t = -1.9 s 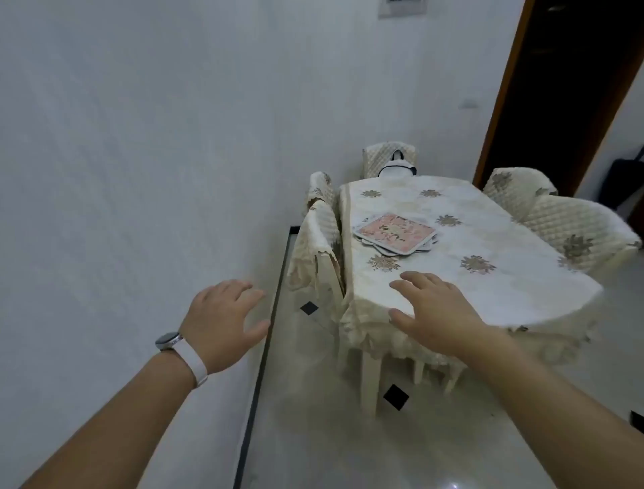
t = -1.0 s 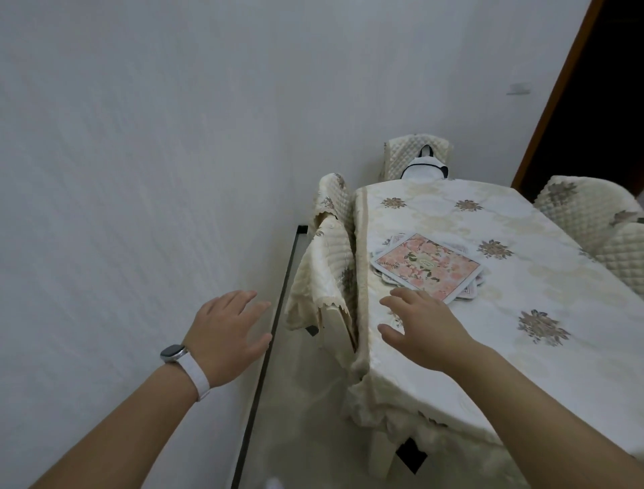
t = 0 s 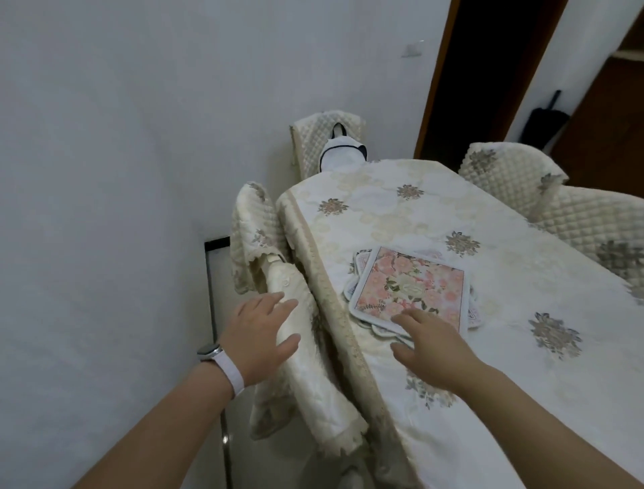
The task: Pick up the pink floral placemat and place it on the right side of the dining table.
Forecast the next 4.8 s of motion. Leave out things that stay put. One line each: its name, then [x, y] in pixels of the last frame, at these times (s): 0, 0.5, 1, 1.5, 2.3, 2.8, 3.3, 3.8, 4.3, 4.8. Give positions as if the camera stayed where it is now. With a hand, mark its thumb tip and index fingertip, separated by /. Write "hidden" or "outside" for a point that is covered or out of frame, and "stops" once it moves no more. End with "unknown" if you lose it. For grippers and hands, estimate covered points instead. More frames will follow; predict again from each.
pink floral placemat: [412, 290] [412, 290] [410, 295] [410, 300] [413, 289] [416, 273] [449, 310] [583, 382] outside outside
left hand: [297, 335]/[295, 300] [347, 290]/[347, 271] [367, 283]/[368, 278] [365, 278]/[359, 268] [363, 274]/[365, 270] [352, 258]/[355, 249] [376, 285]/[377, 273] [475, 322]/[483, 310] outside outside
right hand: [390, 341]/[389, 315] [413, 304]/[415, 289] [446, 318]/[453, 315] [456, 313]/[472, 310] [464, 309]/[466, 304] [474, 302]/[481, 290] [515, 355]/[528, 344] outside outside unknown

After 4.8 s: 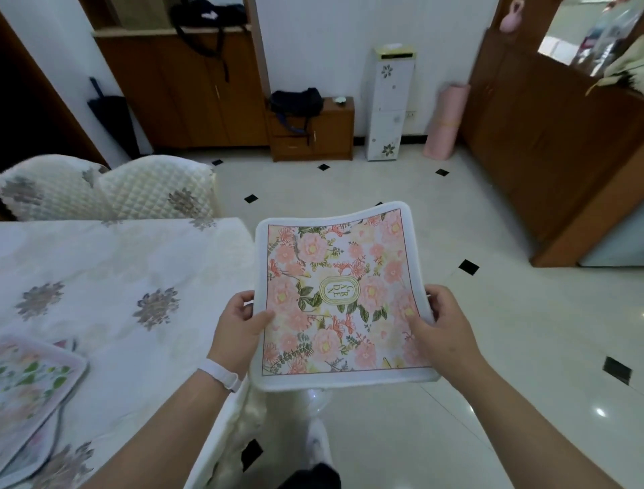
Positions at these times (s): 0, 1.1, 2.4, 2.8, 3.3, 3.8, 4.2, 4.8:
pink floral placemat: [340, 293] [315, 143] [239, 82] [194, 75] [152, 73] [112, 81] [53, 91] outside
left hand: [271, 311]/[263, 299] [279, 164]/[275, 153] [217, 101]/[211, 93] [175, 94]/[168, 87] [140, 92]/[133, 87] [105, 99]/[97, 95] [47, 115]/[37, 110] outside
right hand: [407, 311]/[412, 294] [354, 146]/[353, 132] [265, 78]/[262, 69] [220, 73]/[217, 65] [172, 69]/[168, 60] [131, 77]/[125, 68] [74, 83]/[65, 73] outside

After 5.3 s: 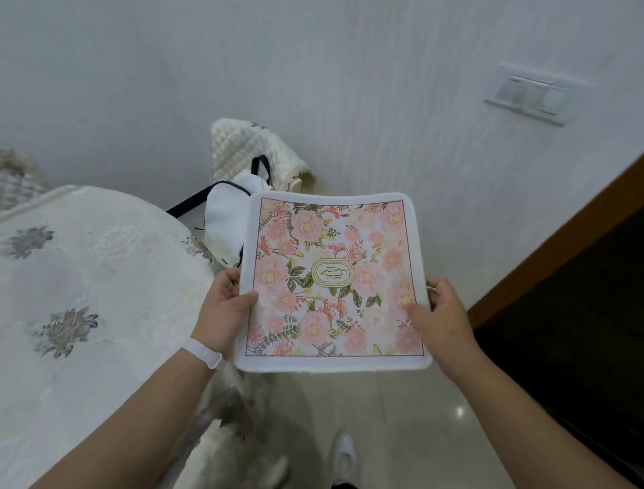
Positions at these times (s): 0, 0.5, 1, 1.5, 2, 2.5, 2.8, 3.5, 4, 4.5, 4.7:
pink floral placemat: [333, 275] [273, 213] [205, 184] [154, 195] [131, 216] [138, 237] [139, 239] [148, 249] [146, 240] [136, 241] [132, 241]
left hand: [253, 294]/[250, 278] [210, 246]/[203, 236] [161, 226]/[151, 219] [118, 242]/[107, 233] [110, 267]/[95, 255] [126, 290]/[114, 292] [108, 276]/[89, 286] [97, 251]/[85, 257] [100, 277]/[96, 282] [138, 289]/[138, 293] [152, 283]/[150, 288]
right hand: [405, 298]/[414, 284] [334, 218]/[335, 204] [258, 176]/[252, 162] [201, 183]/[194, 173] [170, 201]/[159, 194] [175, 215]/[166, 211] [193, 223]/[193, 222] [202, 232]/[199, 232] [161, 205]/[161, 206] [110, 216]/[107, 216] [94, 221]/[87, 220]

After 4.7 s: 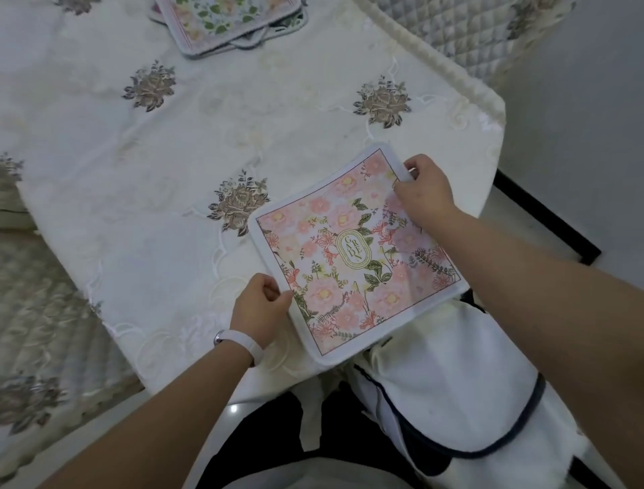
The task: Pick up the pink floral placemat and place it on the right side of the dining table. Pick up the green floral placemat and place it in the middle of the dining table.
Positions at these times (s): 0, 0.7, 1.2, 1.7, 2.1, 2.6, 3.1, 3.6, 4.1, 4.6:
pink floral placemat: [356, 250] [354, 254] [349, 253] [345, 240] [343, 239] [340, 238] [340, 235] [339, 223] stops
left hand: [289, 291]/[278, 292] [302, 308]/[280, 281] [339, 348]/[295, 297] [337, 336]/[295, 290] [360, 355]/[321, 302] [360, 350]/[322, 303] [359, 350]/[323, 298] [245, 333]/[229, 312] outside outside
right hand: [400, 181]/[401, 170] [409, 205]/[410, 181] [434, 215]/[420, 195] [425, 199]/[416, 186] [439, 261]/[438, 223] [446, 261]/[444, 224] [445, 261]/[443, 229] [345, 262]/[339, 232] [35, 381]/[38, 329] outside

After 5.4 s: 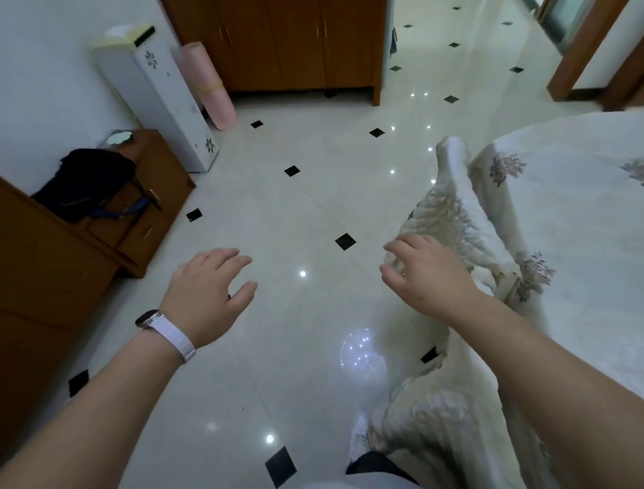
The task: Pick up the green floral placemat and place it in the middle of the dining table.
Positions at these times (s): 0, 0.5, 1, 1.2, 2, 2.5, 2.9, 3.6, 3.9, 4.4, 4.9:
left hand: [251, 282]/[246, 263] [296, 197]/[294, 190] [301, 107]/[308, 108] [317, 86]/[326, 88] [411, 25]/[416, 29] [461, 5]/[466, 11] outside outside outside outside outside
right hand: [386, 265]/[388, 248] [406, 206]/[412, 198] [384, 128]/[395, 126] [390, 112]/[403, 111] [466, 54]/[477, 58] [500, 23]/[513, 27] outside outside outside outside outside

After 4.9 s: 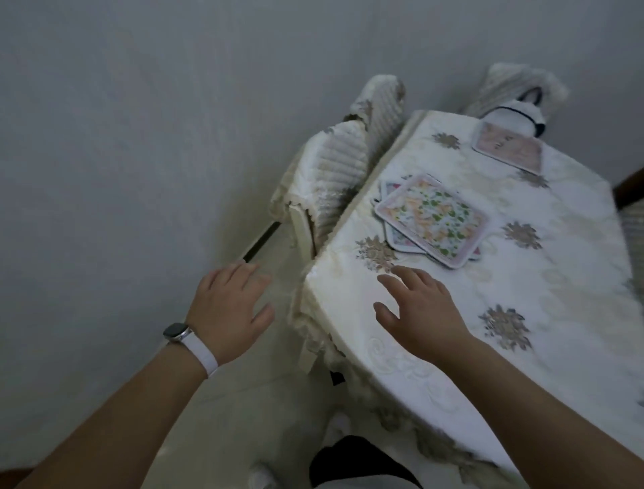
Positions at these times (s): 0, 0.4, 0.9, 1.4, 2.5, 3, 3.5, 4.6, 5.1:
green floral placemat with lettered border: [433, 219] [433, 219] [433, 219] [431, 214] [428, 219] [433, 201] [465, 221] outside outside
left hand: [268, 308]/[262, 287] [335, 241]/[330, 229] [378, 207]/[376, 199] [391, 200]/[389, 193] [396, 190]/[403, 185] [394, 167]/[401, 156] [421, 182]/[429, 170] outside outside
right hand: [377, 304]/[381, 278] [415, 262]/[421, 245] [446, 245]/[452, 240] [450, 241]/[456, 246] [467, 237]/[472, 233] [472, 224]/[481, 218] [507, 254]/[520, 245] outside outside

